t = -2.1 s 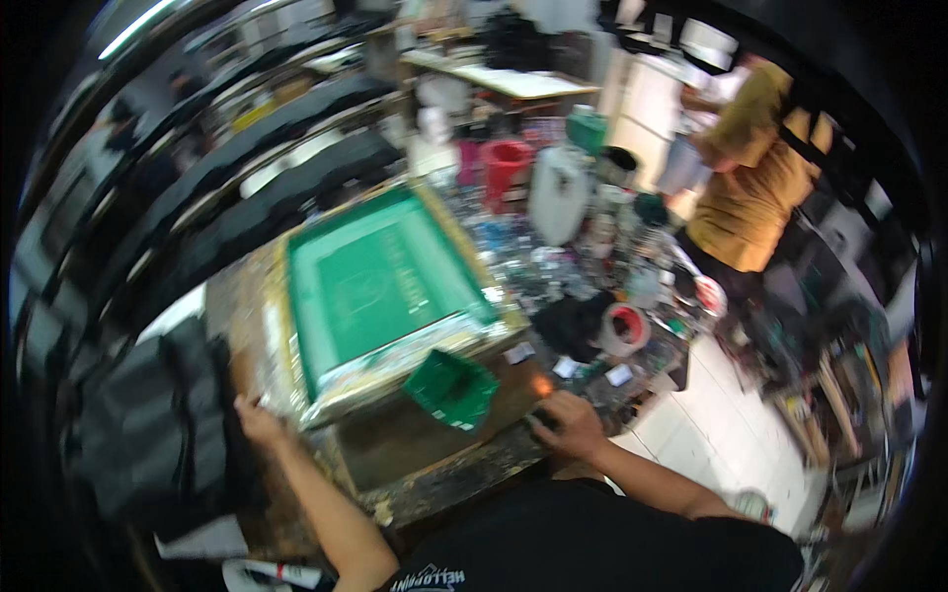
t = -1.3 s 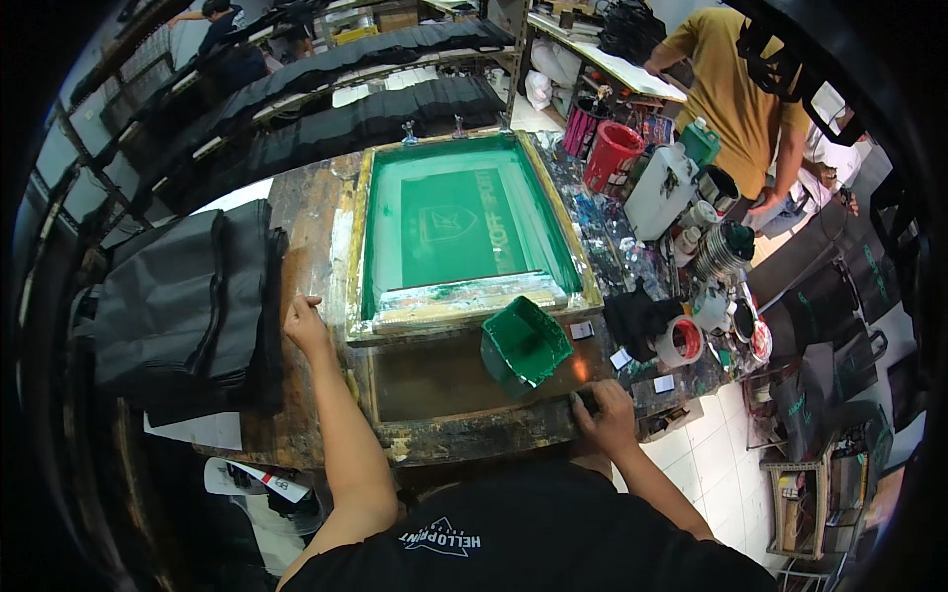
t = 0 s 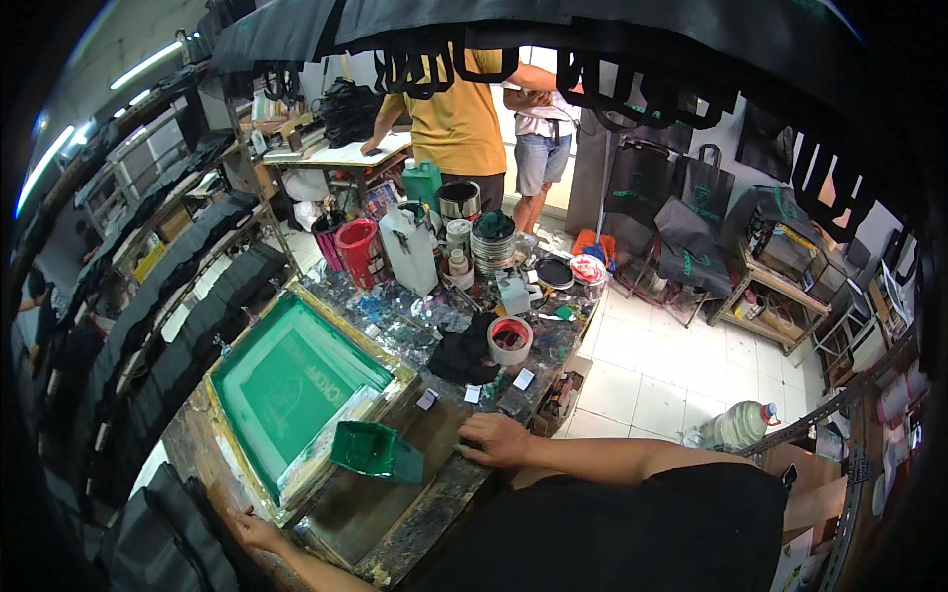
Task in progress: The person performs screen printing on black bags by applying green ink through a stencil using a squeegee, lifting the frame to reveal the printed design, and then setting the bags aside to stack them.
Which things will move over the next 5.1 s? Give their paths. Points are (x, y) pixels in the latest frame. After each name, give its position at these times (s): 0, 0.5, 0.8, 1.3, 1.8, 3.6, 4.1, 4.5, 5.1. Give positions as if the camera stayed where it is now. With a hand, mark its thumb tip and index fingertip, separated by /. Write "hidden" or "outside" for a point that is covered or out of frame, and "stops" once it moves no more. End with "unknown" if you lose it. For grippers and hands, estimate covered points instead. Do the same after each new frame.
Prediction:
left hand: (230, 509)/(248, 509) (230, 514)/(241, 505) (237, 520)/(238, 510) (226, 525)/(250, 510) (227, 520)/(253, 502) (225, 528)/(251, 508) (230, 530)/(257, 507) (236, 530)/(262, 507) (236, 522)/(263, 498)

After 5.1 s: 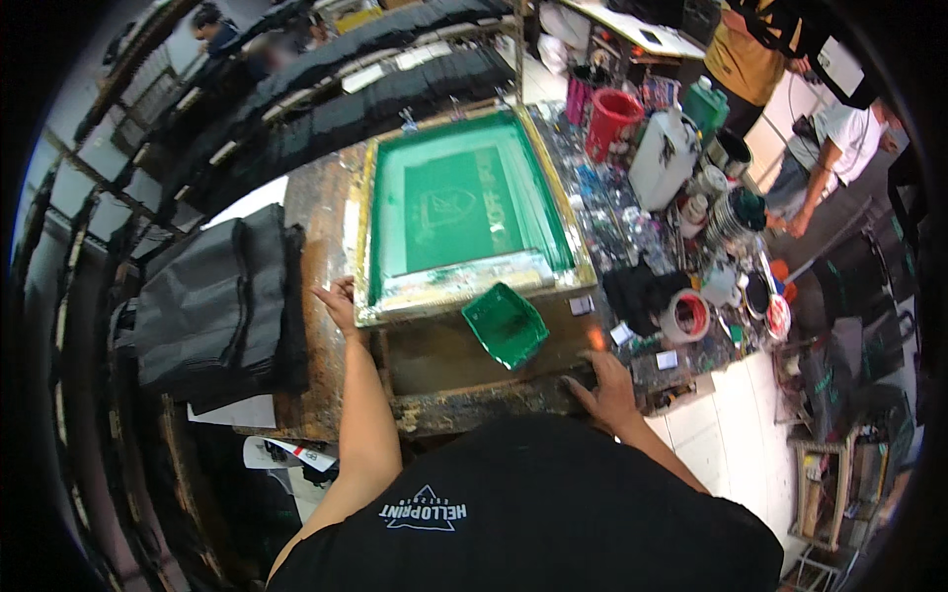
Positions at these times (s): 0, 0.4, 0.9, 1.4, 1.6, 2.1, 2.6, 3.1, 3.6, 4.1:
green plastic ink container: (505, 326) (505, 326) (500, 336) (495, 335) (497, 334) (498, 336) (494, 343) (491, 347) (489, 346) (498, 347)
left hand: (310, 287)/(352, 278) (306, 292)/(350, 281) (304, 298)/(345, 288) (311, 351)/(331, 341) (454, 395)/(436, 362) (496, 393)/(478, 339) (504, 386)/(486, 342) (500, 391)/(483, 343) (501, 398)/(483, 349) (505, 389)/(489, 337)
right hand: (570, 383)/(583, 354) (533, 389)/(549, 320) (499, 385)/(513, 321) (496, 386)/(511, 317) (498, 384)/(510, 317) (496, 382)/(505, 317) (492, 395)/(496, 313) stops

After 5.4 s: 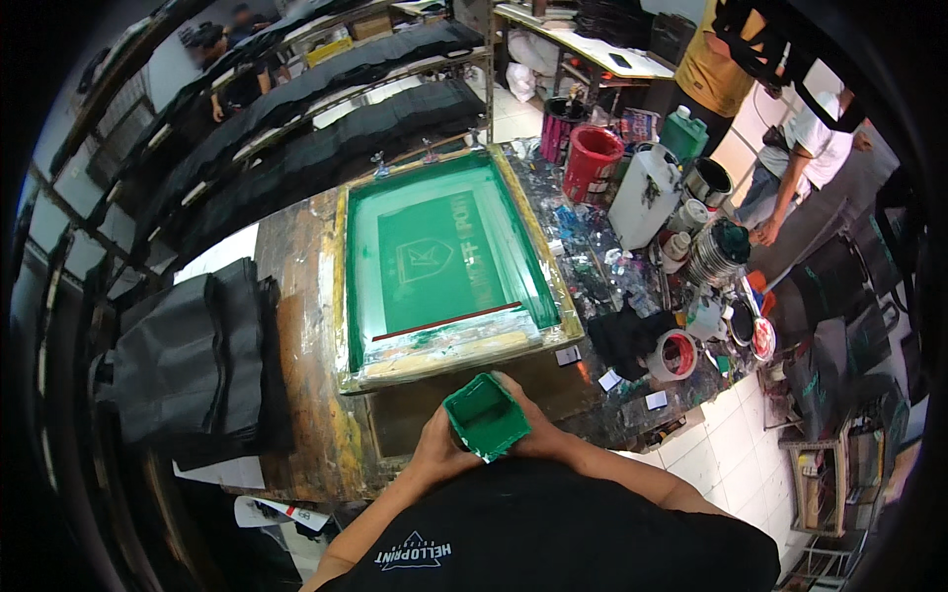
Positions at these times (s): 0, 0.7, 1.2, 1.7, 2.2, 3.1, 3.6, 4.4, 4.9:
green plastic ink container: (486, 416) (471, 417) (461, 416) (460, 416) (463, 415) (477, 416) (480, 416) (505, 400) (542, 382)
left hand: (490, 452)/(473, 401) (495, 452)/(477, 410) (488, 451)/(468, 410) (482, 453)/(462, 408) (479, 454)/(458, 411) (498, 450)/(469, 404) (494, 448)/(474, 405) (505, 451)/(468, 392) (545, 449)/(505, 375)
right hand: (484, 447)/(494, 373) (477, 458)/(489, 372) (474, 460)/(486, 370) (475, 459)/(486, 370) (472, 458)/(482, 373) (479, 451)/(493, 371) (480, 451)/(491, 373) (491, 453)/(489, 383) (526, 459)/(548, 350)

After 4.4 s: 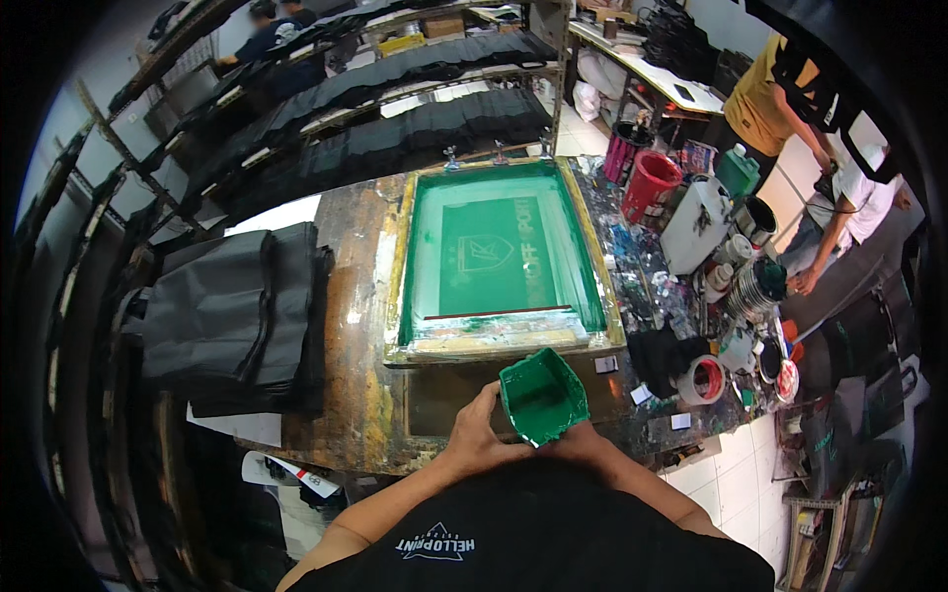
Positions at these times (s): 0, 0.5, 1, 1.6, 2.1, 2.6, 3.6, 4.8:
green plastic ink container: (542, 397) (583, 382) (649, 248) (586, 162) (585, 161) (592, 166) (566, 160) (466, 164)
left hand: (534, 445)/(509, 383) (577, 444)/(550, 369) (573, 441)/(571, 408) (595, 437)/(611, 434) (601, 443)/(615, 437) (603, 440)/(617, 436) stops
right hand: (518, 447)/(529, 379) (557, 452)/(592, 354) (620, 329)/(656, 247) (598, 214)/(602, 144) (597, 198)/(597, 146) (600, 193)/(607, 149) (576, 185)/(584, 142) (483, 190)/(487, 141)

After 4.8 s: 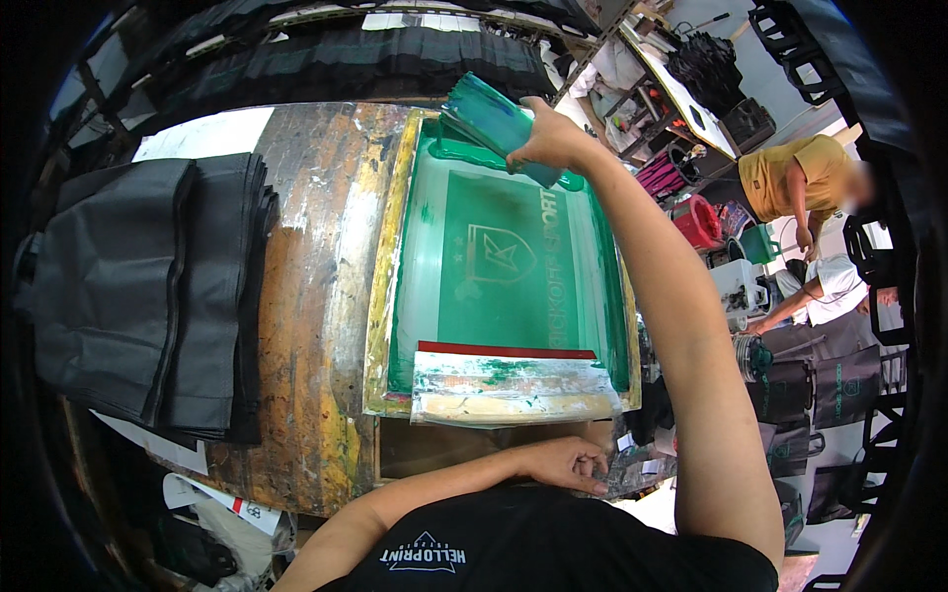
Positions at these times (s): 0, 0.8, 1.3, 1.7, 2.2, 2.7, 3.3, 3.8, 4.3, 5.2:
green plastic ink container: (496, 124) (568, 144) (615, 171) (618, 175) (562, 152) (494, 136) (543, 143) (601, 158) (614, 149) (720, 199)
right hand: (513, 167)/(529, 104) (577, 181)/(598, 128) (618, 205)/(642, 159) (621, 209)/(646, 165) (570, 194)/(596, 139) (506, 179)/(529, 116) (550, 184)/(580, 133) (591, 192)/(629, 153) (590, 186)/(630, 150) (674, 217)/(707, 202)

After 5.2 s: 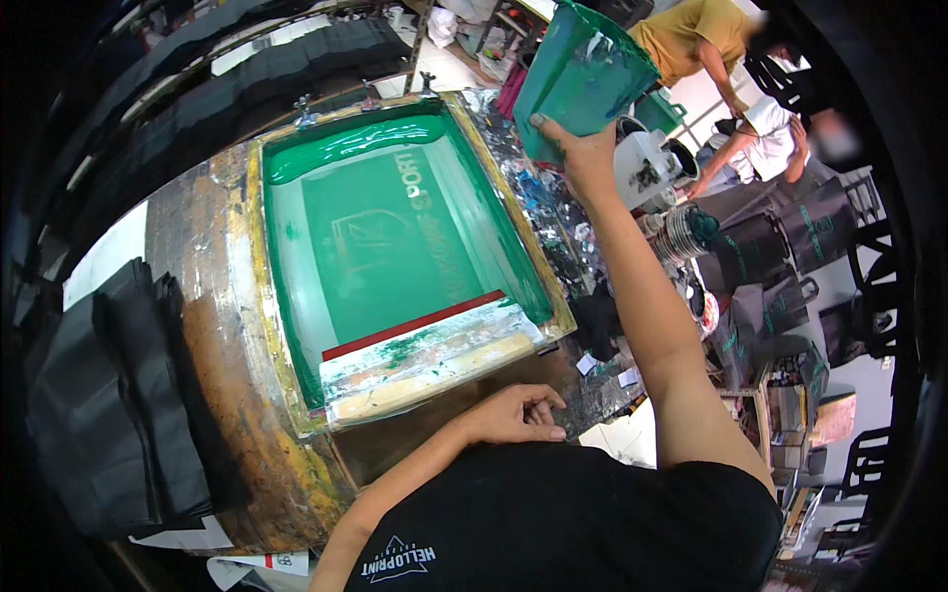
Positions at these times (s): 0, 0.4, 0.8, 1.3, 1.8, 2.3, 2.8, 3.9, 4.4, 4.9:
green plastic ink container: (582, 81) (615, 173) (609, 208) (607, 218) (618, 230) (626, 231) (637, 238) stops
wooden screen printing frame with green mesh: (394, 249) (394, 249) (394, 249) (394, 249) (394, 249) (394, 249) (394, 249) (391, 237) (378, 205) (315, 116)
wooden squeegee with red blade: (428, 360) (428, 360) (428, 360) (428, 360) (428, 360) (428, 360) (428, 360) (425, 354) (395, 271) (246, 131)
left hand: (557, 437)/(563, 411) (549, 441)/(555, 412) (538, 428)/(545, 400) (534, 422)/(538, 397) (533, 417)/(534, 396) (536, 415)/(535, 393) (537, 410)/(536, 396) (337, 415)/(368, 392) (271, 488)/(344, 352) (509, 348)/(499, 306)
right hand: (534, 120)/(571, 90) (568, 210)/(603, 185) (574, 249)/(619, 211) (581, 258)/(621, 221) (593, 265)/(633, 240) (591, 271)/(638, 245) (708, 302)/(722, 272) (467, 362)/(446, 344) (457, 282)/(477, 221) (372, 84)/(477, 71)

